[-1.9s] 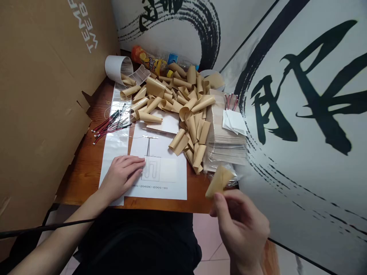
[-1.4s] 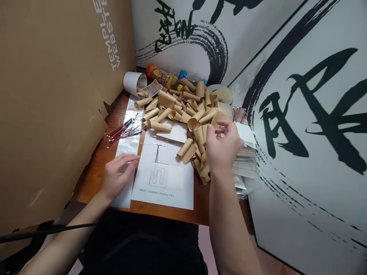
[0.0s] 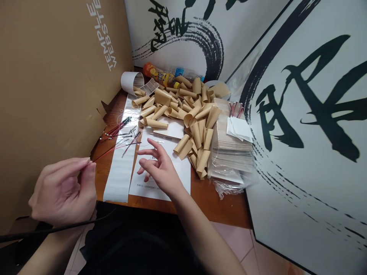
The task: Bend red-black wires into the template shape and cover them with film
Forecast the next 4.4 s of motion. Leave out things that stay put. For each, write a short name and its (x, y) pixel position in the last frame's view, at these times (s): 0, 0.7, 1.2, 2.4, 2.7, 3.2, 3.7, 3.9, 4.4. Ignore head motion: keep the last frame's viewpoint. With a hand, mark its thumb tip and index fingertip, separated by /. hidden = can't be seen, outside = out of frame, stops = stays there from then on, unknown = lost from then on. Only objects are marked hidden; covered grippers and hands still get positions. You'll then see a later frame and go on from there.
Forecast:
red-black wire: (104, 154) (149, 161) (148, 165) (164, 170) (156, 178) (158, 198) (169, 165) (166, 161) (170, 158)
red-black wire: (131, 143) (131, 143) (136, 137) (156, 145) (152, 145) (136, 130) (132, 137) stops
left hand: (97, 165)/(87, 157) (141, 167)/(144, 169) (145, 148)/(147, 149) (155, 154)/(154, 155) (155, 152)/(154, 153) (144, 140)/(141, 142) (138, 140)/(138, 144) (159, 158)/(155, 163) (167, 155)/(163, 158)
right hand: (138, 159)/(146, 139) (156, 159)/(154, 149) (164, 164)/(164, 150) (182, 162)/(183, 150) (166, 174)/(164, 167) (167, 193)/(161, 188) (177, 166)/(181, 161) (179, 162)/(181, 160) (181, 162)/(182, 164)

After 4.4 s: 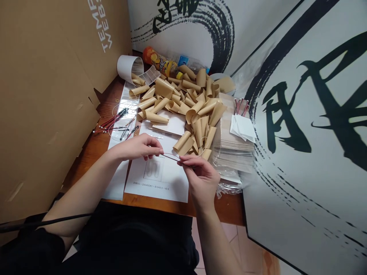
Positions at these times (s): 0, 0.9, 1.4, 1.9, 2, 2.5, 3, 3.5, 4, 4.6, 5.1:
red-black wire: (170, 157) (169, 155) (169, 157) (169, 171) (168, 174) (167, 167) (162, 156) (158, 152) (156, 150) stops
left hand: (167, 154)/(163, 156) (162, 139)/(158, 135) (163, 141)/(158, 140) (166, 151)/(163, 149) (165, 153)/(162, 151) (154, 153)/(157, 140) (155, 145)/(156, 142) (152, 140)/(154, 142) (152, 138)/(155, 134) (150, 139)/(155, 138) (152, 141)/(154, 138)
right hand: (182, 162)/(184, 164) (178, 167)/(179, 160) (169, 175)/(186, 157) (163, 180)/(165, 155) (166, 178)/(159, 163) (165, 167)/(160, 162) (161, 156)/(159, 150) (158, 158)/(154, 153) (157, 154)/(151, 149) (154, 156)/(151, 154) (154, 155)/(150, 153)

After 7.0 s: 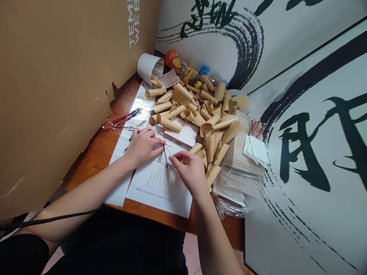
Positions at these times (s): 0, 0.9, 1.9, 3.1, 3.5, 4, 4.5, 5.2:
right hand: (171, 156)/(170, 161) (181, 149)/(179, 153) (194, 139)/(191, 137) (156, 167)/(156, 168) (156, 169)/(155, 171) stops

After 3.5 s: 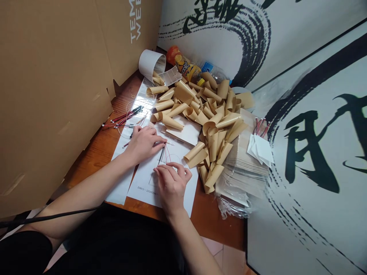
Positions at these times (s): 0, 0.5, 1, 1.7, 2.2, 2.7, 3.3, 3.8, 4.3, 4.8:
left hand: (164, 144)/(165, 142) (165, 143)/(166, 142) (164, 143)/(166, 142) (165, 147)/(165, 142) (165, 151)/(166, 143) (164, 153)/(166, 143) (163, 160)/(167, 143) (164, 160)/(167, 142) (164, 160)/(167, 142) (161, 146)/(167, 143)
right hand: (158, 167)/(156, 170) (158, 167)/(156, 170) (159, 168)/(158, 172) (158, 167)/(157, 170) (157, 167)/(156, 172) (156, 168)/(155, 172) (154, 178)/(153, 173) (164, 173)/(166, 171) (177, 176)/(174, 172) (164, 178)/(157, 174)

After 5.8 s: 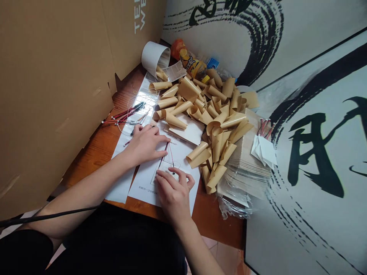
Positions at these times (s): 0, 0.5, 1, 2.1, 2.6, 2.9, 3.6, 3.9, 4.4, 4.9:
left hand: (167, 152)/(169, 141) (166, 156)/(169, 142) (165, 164)/(169, 141) stops
right hand: (162, 178)/(155, 177) (162, 181)/(155, 181) (162, 183)/(154, 181) (161, 187)/(156, 184) (161, 188)/(155, 185) (161, 188)/(154, 185) (160, 192)/(157, 187) (172, 170)/(178, 164) (181, 165)/(176, 169) (173, 168)/(177, 168)

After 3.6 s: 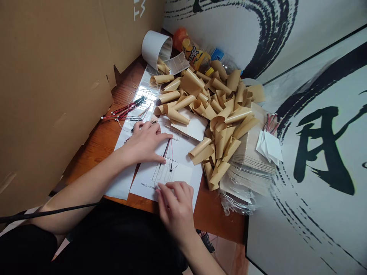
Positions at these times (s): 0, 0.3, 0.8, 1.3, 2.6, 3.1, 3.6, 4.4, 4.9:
left hand: (167, 161)/(171, 137) (168, 161)/(172, 137) (168, 161)/(172, 137) (167, 161)/(172, 137) (168, 161)/(172, 136) (169, 157)/(172, 137) (178, 163)/(172, 137) (175, 155)/(172, 138) (171, 148)/(172, 137)
right hand: (162, 188)/(158, 184) (174, 167)/(180, 160) (184, 162)/(178, 165) (175, 165)/(179, 164) (186, 164)/(184, 155) (187, 163)/(186, 160) (183, 163)/(180, 161) (166, 173)/(160, 171) (165, 173)/(159, 170)

